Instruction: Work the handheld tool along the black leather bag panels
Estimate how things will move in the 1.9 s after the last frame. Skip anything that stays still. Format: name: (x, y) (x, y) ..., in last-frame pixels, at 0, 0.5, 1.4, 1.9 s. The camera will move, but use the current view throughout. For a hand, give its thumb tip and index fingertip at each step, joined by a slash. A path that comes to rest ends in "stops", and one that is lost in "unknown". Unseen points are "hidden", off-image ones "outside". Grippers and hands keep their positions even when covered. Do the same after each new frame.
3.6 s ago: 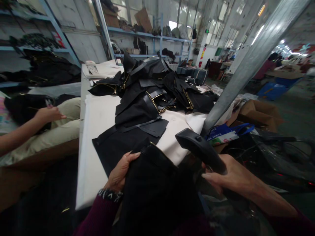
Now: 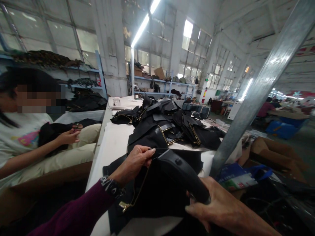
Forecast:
black handheld trimmer tool: (184, 172) (194, 159) (231, 175) (223, 194)
left hand: (158, 149)/(151, 161) (157, 150)/(149, 161) (144, 150)/(142, 155) unknown
right hand: (188, 210)/(191, 207) (192, 187)/(194, 186) (232, 200)/(236, 205) (228, 219)/(234, 226)

